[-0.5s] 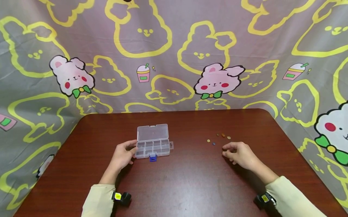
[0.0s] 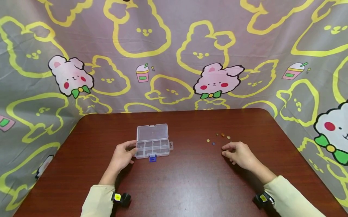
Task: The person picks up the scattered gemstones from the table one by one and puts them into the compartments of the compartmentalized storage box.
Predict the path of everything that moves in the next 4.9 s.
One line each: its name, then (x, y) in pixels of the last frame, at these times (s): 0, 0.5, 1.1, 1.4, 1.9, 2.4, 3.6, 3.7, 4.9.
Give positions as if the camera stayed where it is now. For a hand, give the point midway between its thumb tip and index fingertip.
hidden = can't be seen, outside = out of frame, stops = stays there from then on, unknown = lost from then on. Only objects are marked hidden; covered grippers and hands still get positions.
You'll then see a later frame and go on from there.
right hand: (222, 152) (222, 153) (223, 154) (222, 154) (214, 152) (204, 150) (176, 145) (174, 145) (153, 144)

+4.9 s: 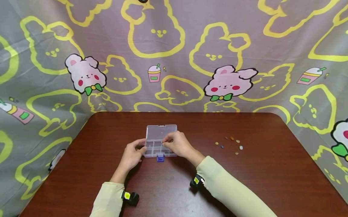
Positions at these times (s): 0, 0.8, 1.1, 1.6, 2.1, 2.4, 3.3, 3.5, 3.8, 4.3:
right hand: (162, 144) (152, 143) (150, 143) (152, 143) (161, 143) (173, 144) (222, 152) (229, 152) (236, 152) (238, 152)

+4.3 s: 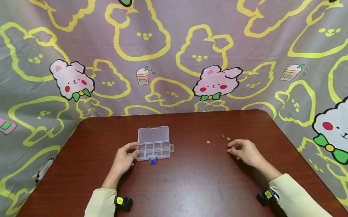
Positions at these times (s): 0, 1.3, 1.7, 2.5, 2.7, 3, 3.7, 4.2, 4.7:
right hand: (228, 149) (227, 152) (221, 150) (197, 148) (192, 148) (185, 146) (168, 144) (159, 145) (152, 145)

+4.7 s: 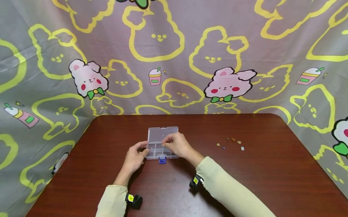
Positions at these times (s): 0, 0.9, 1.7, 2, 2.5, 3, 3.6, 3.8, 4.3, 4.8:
right hand: (162, 145) (162, 145) (181, 145) (192, 146) (212, 146) (223, 148) (226, 149) stops

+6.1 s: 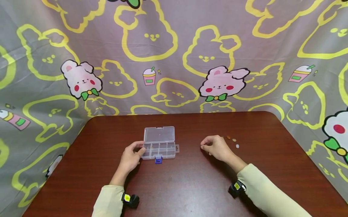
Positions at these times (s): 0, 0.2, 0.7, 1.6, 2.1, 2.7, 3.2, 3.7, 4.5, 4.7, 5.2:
right hand: (202, 147) (197, 147) (185, 146) (172, 145) (166, 144) (163, 144) (166, 144) (178, 142) (206, 143) (212, 143) (214, 143)

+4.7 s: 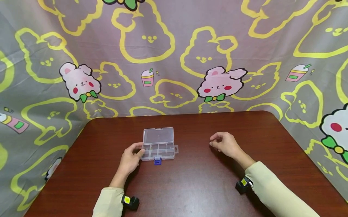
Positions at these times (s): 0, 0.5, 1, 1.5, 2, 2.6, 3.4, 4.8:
right hand: (211, 143) (213, 144) (212, 144) (213, 144) (213, 144) (210, 144) (192, 144) (172, 143)

